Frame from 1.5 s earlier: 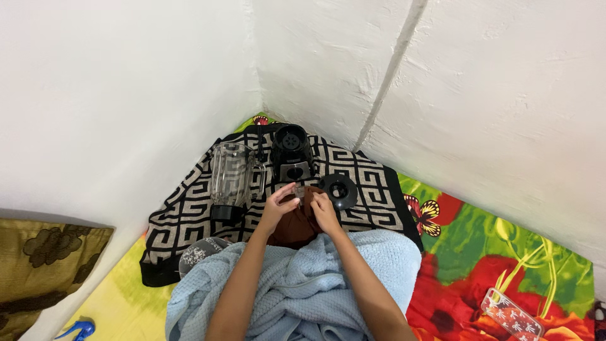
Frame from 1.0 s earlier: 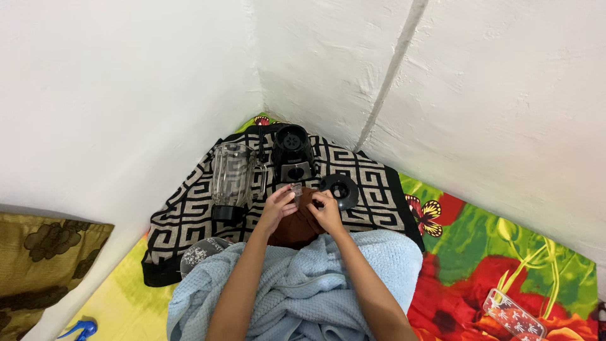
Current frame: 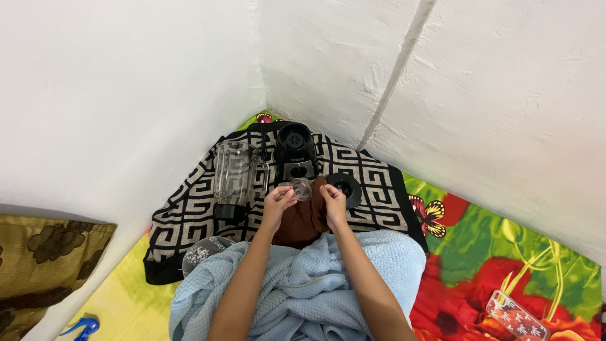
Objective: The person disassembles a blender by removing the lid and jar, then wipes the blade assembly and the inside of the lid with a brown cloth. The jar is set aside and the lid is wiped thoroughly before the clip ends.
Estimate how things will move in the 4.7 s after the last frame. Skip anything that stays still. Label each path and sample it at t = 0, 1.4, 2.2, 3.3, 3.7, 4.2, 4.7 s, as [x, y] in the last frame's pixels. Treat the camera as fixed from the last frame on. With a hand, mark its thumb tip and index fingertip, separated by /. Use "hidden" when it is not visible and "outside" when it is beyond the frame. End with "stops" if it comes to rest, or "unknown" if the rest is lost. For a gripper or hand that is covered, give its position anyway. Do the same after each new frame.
left hand: [290, 191]/[292, 188] [297, 197]/[293, 198] stops
right hand: [321, 187]/[318, 187] [312, 194]/[317, 187] [309, 190]/[314, 185] [313, 184]/[319, 184] [305, 194]/[314, 183] [309, 191]/[315, 180] [304, 192]/[316, 176]

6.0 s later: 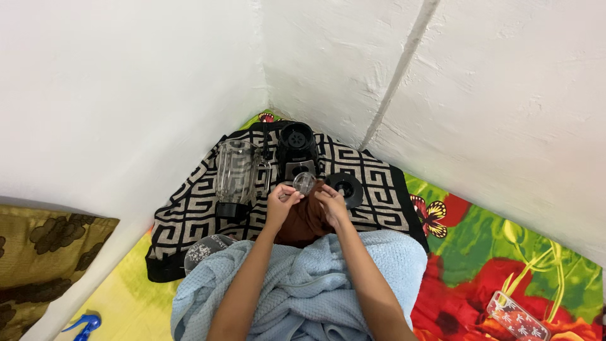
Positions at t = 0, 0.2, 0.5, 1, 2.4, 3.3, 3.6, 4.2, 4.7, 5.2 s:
small clear plastic lid cap: [304, 184] [301, 187] [301, 193] [296, 197] [302, 178] [304, 177] [306, 175] [304, 174] [305, 186] [305, 185]
right hand: [316, 192]/[317, 183] [325, 187]/[329, 181] [316, 188]/[317, 182] [304, 194]/[306, 187] [316, 183]/[317, 178] [318, 182]/[318, 179] [311, 187]/[311, 185] [317, 183]/[317, 180] stops

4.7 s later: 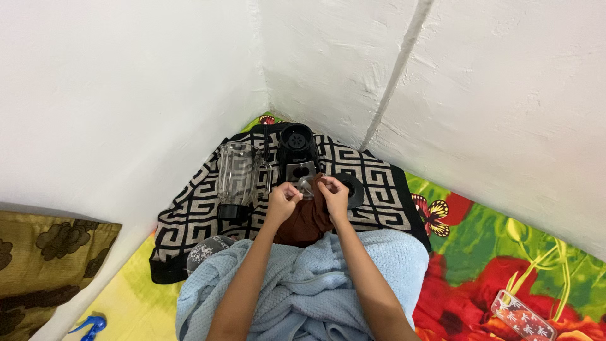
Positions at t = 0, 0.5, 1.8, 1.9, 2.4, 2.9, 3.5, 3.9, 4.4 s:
small clear plastic lid cap: [306, 187] [306, 186] [296, 181] [300, 183] [302, 191] [301, 189] [310, 186] [327, 182] [375, 172]
left hand: [302, 195]/[296, 195] [300, 193]/[295, 194] [291, 183]/[294, 176] [293, 184]/[299, 178] [299, 193]/[301, 182] [296, 191]/[299, 181] [306, 192]/[298, 175] [334, 193]/[322, 167] [357, 199]/[349, 179]
right hand: [320, 183]/[319, 180] [319, 183]/[318, 179] [323, 186]/[322, 179] [318, 187]/[317, 180] [310, 194]/[308, 188] [313, 196]/[311, 196] [323, 191]/[319, 189] [334, 181]/[334, 175] [379, 171]/[378, 169]

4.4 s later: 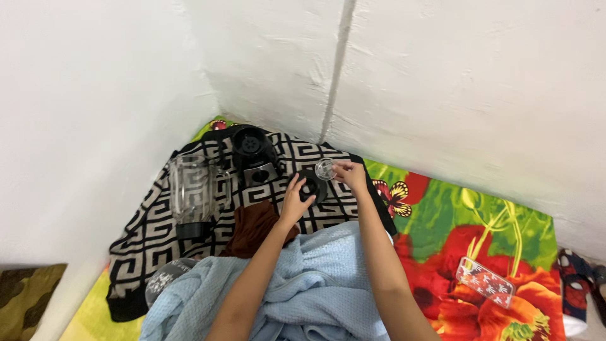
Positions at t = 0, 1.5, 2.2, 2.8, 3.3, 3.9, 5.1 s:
small clear plastic lid cap: [326, 170] [344, 189] [335, 192] stops
brown cloth: [254, 228] [254, 228] [257, 231] [274, 225] [287, 213] [285, 224] [269, 224]
round black blender lid: [309, 189] [297, 180] [253, 184] [249, 179] [248, 179] [259, 180] [261, 175]
left hand: [315, 197]/[304, 178] [300, 193]/[293, 182] [237, 192]/[241, 185] [229, 192]/[241, 188] [227, 193]/[240, 186] [240, 193]/[245, 181] [249, 193]/[248, 179]
right hand: [333, 166]/[332, 164] [341, 176]/[340, 168] [266, 232]/[263, 225] [290, 219]/[297, 217] [298, 182]/[299, 170] [268, 208]/[269, 187] [264, 193]/[261, 176]

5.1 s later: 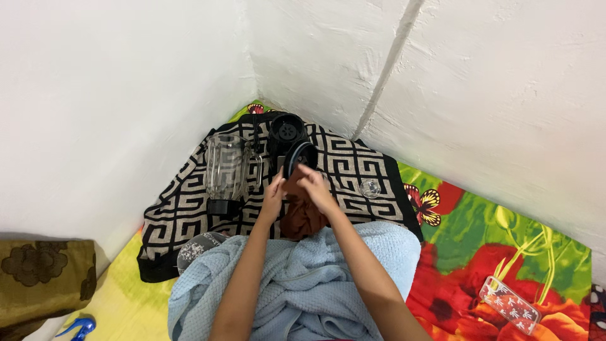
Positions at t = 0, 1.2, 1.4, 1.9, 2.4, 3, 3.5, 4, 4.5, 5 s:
brown cloth: [303, 212] [324, 212] [328, 210] [326, 210] [323, 206] [321, 212] [322, 211] [325, 211] [330, 208] [330, 208]
round black blender lid: [300, 163] [296, 198] [298, 202] [297, 197] [297, 179] [290, 171] [298, 177] stops
left hand: [285, 180]/[285, 165] [278, 173]/[275, 193] [282, 177]/[277, 197] [277, 176]/[284, 191] [274, 176]/[283, 169] [263, 175]/[277, 176] [273, 178]/[282, 170] [274, 179]/[283, 171] [275, 180]/[282, 170] [279, 180]/[284, 172]
right hand: [299, 181]/[297, 165] [321, 194]/[310, 186] [320, 192]/[308, 185] [322, 189]/[309, 182] [323, 195]/[315, 180] [299, 205]/[296, 189] [310, 179]/[309, 167] [309, 184]/[309, 171] [302, 191]/[298, 178] [297, 192]/[291, 180]

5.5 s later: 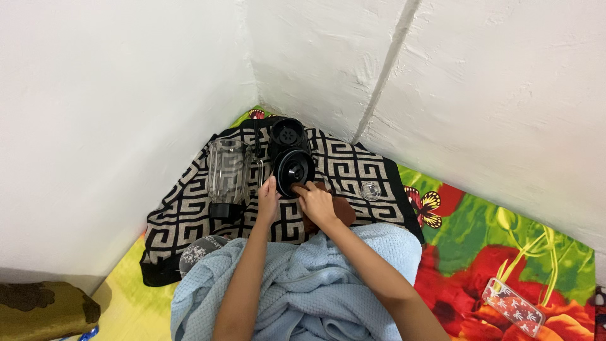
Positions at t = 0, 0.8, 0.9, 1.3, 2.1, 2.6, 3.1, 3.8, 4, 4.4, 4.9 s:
right hand: [302, 197]/[296, 188] [315, 183]/[313, 175] [314, 186]/[313, 177] [311, 181]/[311, 171] [295, 191]/[292, 181] [301, 183]/[298, 174] [302, 183]/[297, 175] [311, 179]/[309, 168] [307, 189]/[308, 178] [295, 199]/[295, 189] [302, 179]/[300, 169]

